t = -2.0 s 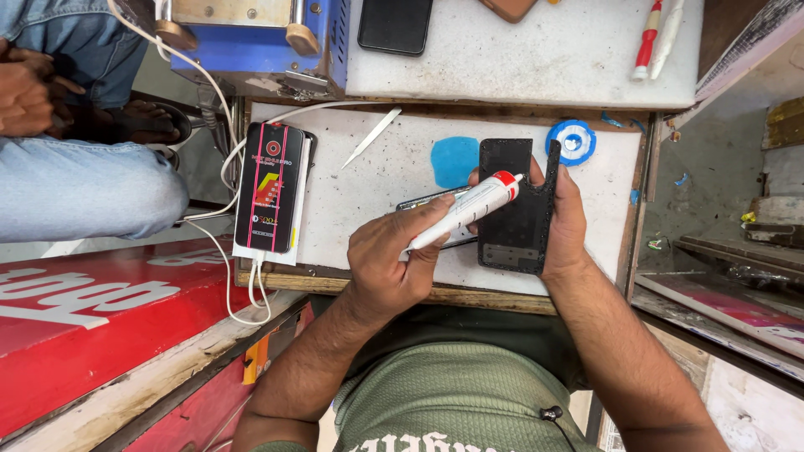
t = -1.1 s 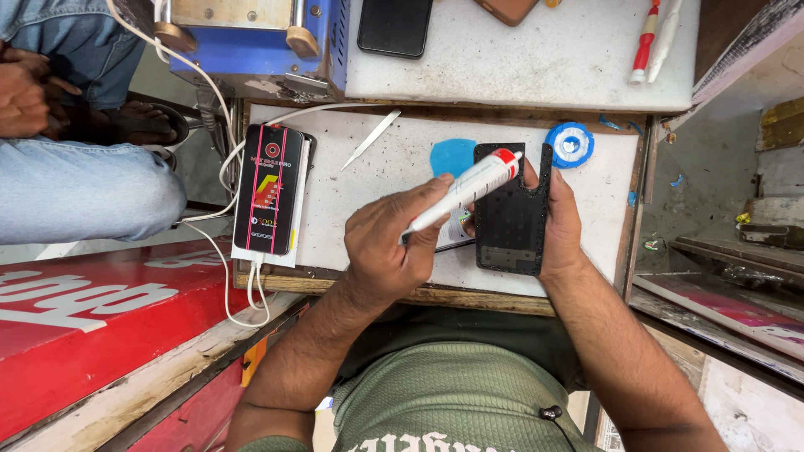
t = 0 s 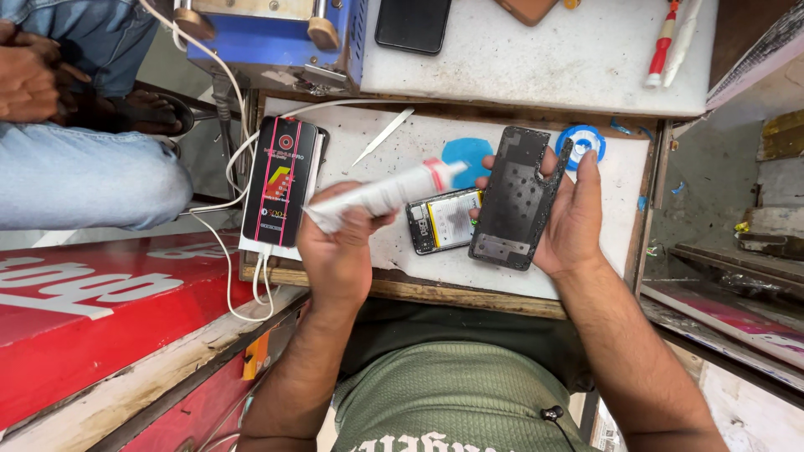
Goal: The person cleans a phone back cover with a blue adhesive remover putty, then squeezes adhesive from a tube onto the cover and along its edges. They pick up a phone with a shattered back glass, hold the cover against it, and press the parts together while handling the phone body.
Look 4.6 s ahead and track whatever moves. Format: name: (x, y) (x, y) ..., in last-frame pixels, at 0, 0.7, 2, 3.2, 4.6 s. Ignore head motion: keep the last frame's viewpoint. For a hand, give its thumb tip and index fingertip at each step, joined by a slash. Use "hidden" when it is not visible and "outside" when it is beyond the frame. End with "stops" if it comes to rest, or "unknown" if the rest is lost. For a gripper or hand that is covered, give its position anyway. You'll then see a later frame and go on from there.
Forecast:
white and red glue tube: (383, 195) (444, 200) (479, 183) (454, 218) (466, 242)
black phone back cover: (516, 200) (515, 204) (512, 211) (525, 200) (601, 36)
left hand: (355, 208)/(359, 183) (434, 217)/(423, 192) (467, 200)/(461, 178) (442, 234)/(437, 213) (407, 243)/(435, 231)
right hand: (597, 154)/(516, 143) (595, 163)/(515, 139) (592, 168)/(509, 149) (612, 165)/(532, 136) (548, 279)/(532, 175)

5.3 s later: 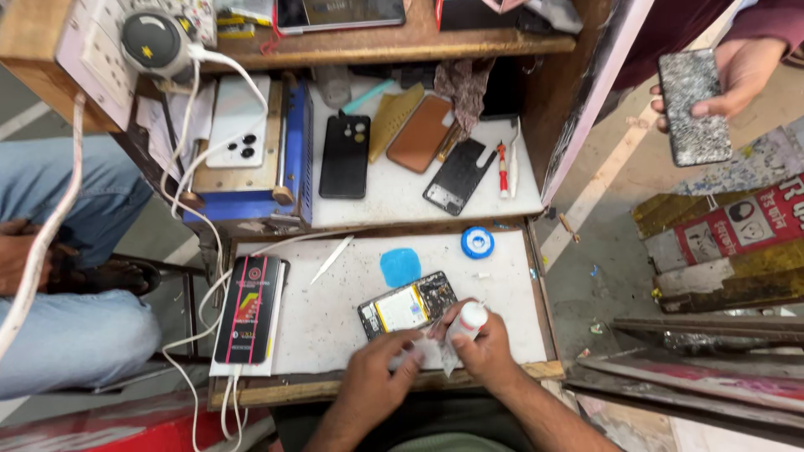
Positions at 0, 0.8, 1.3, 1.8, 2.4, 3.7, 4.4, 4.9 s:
white and red glue tube: (462, 330) (503, 308) (493, 307) (473, 323) (373, 263) (360, 269) stops
phone with shattered glass: (695, 107) hidden hidden hidden hidden (419, 258) (437, 260) (472, 263)
left hand: (419, 355)/(416, 335) (348, 280)/(343, 265) (334, 263)/(322, 258) (459, 336)/(456, 297) (374, 273)/(362, 244) (392, 299)/(413, 290) (378, 283)/(429, 280) (476, 335)/(454, 288)
right hand: (455, 337)/(447, 321) (480, 308)/(484, 293) (463, 299)/(478, 286) (477, 310)/(462, 288) (728, 217)/(704, 192) (473, 262)/(479, 235) (479, 271)/(473, 254) (522, 253)/(469, 231)

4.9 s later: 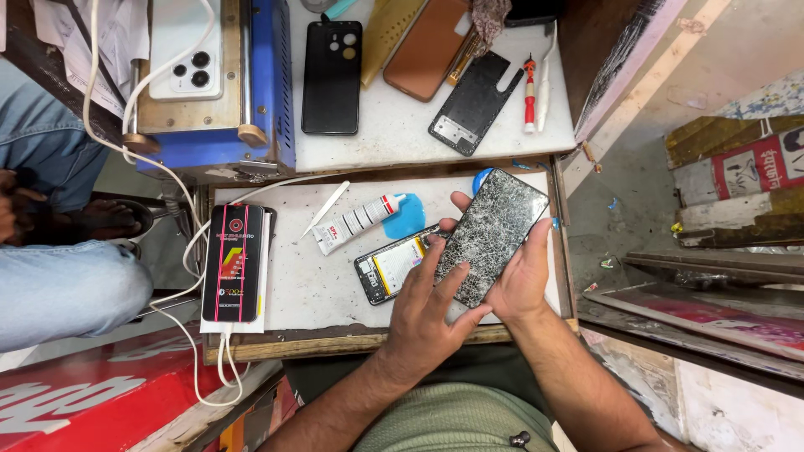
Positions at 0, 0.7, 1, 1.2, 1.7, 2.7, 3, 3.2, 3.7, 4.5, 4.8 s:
phone with shattered glass: (490, 237) (482, 232) (472, 235) (478, 241) (474, 243) (449, 237) (450, 240) (466, 233) (472, 231) (440, 255) (449, 261)
left hand: (488, 314)/(464, 263) (474, 306)/(455, 261) (469, 310)/(438, 257) (474, 316)/(448, 273) (470, 320)/(436, 271) (422, 302)/(404, 248) (436, 310)/(408, 252) (369, 290)/(349, 263) (160, 278)/(162, 296) (438, 322)/(413, 254) (434, 320)/(425, 254)
right hand: (554, 217)/(486, 185) (537, 209)/(475, 188) (516, 221)/(465, 190) (525, 226)/(467, 196) (510, 244)/(463, 197) (455, 257)/(472, 184) (459, 258)/(452, 196) (490, 239)/(460, 194) (499, 240)/(465, 192) (441, 280)/(460, 194) (452, 274)/(482, 197)

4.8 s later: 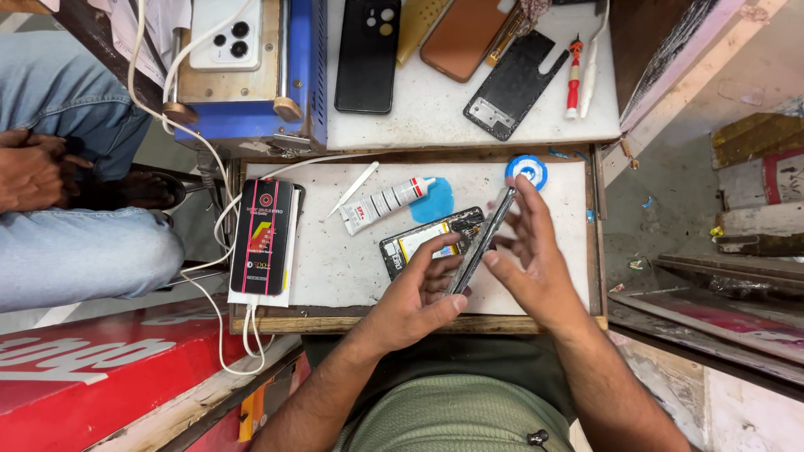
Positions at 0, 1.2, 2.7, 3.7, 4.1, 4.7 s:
phone with shattered glass: (482, 245) (482, 258) (465, 241) (470, 247) (465, 251) (469, 260)
left hand: (464, 303)/(457, 237) (469, 322)/(454, 243) (439, 297)/(438, 237) (432, 296)/(443, 248) (403, 288)/(445, 251) (403, 294)/(456, 252)
right hand: (485, 258)/(522, 181) (500, 254)/(522, 204) (479, 259)/(474, 234) (484, 257)/(491, 239) (531, 275)/(537, 258) (558, 297)/(555, 279)

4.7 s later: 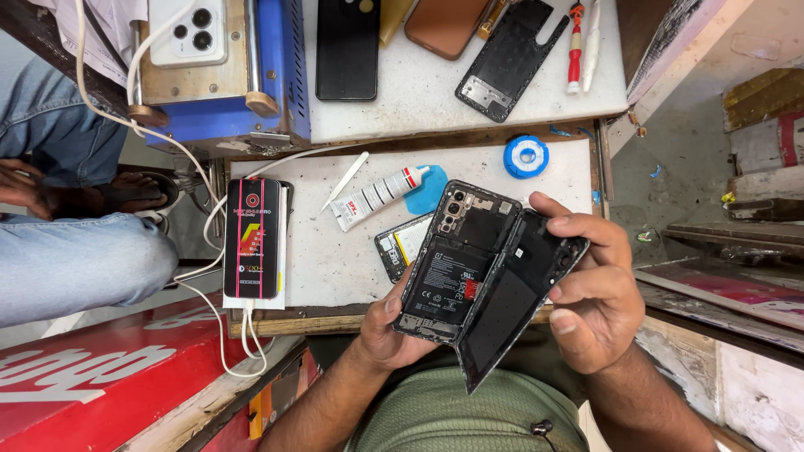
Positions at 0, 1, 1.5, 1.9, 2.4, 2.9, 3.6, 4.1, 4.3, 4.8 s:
white and red glue tube: (376, 196) (376, 196) (376, 196) (376, 196) (376, 196) (376, 196) (376, 196) (376, 196) (380, 194) (517, 307)
phone with shattered glass: (462, 266) (460, 268) (460, 274) (463, 280) (465, 280) (486, 275) (575, 220) (562, 210) stops
left hand: (394, 304)/(450, 253) (399, 308)/(445, 256) (398, 319)/(450, 260) (396, 322)/(447, 264) (401, 322)/(447, 267) (457, 338)/(477, 274) (453, 275)/(435, 234) (358, 229)/(341, 202) (378, 224)/(363, 189) (464, 232)/(455, 210)
right hand: (561, 313)/(558, 289) (556, 291)/(556, 265) (556, 316)/(558, 288) (544, 330)/(551, 301) (541, 330)/(550, 300) (480, 286)/(527, 225) (607, 213)/(662, 157) (583, 198)/(607, 159) (573, 191)/(582, 188) (490, 298)/(493, 296)

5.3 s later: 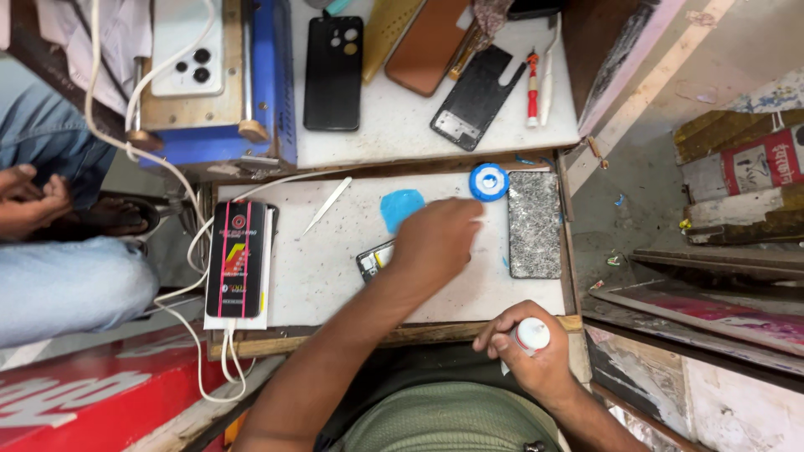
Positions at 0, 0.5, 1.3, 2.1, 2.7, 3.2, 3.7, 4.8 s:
white and red glue tube: (526, 342) (457, 315) (450, 309) (452, 310) (489, 252) (551, 44) (562, 58) (562, 58)
small white tube cap: (480, 220) (442, 283) (435, 274) (436, 276) (472, 199) outside (558, 1) (558, 1)
left hand: (477, 227)/(480, 215) (442, 293)/(449, 268) (429, 283)/(438, 263) (433, 286)/(439, 266) (380, 317)/(377, 294) (327, 322)/(325, 325) (336, 373)/(329, 407) (260, 212)/(245, 194)
right hand: (495, 334)/(501, 327) (425, 324)/(429, 298) (418, 319)/(424, 294) (420, 319)/(425, 300) (474, 251)/(487, 187) (526, 79)/(522, 19) (643, 151)/(647, 139) (479, 294)/(482, 267)

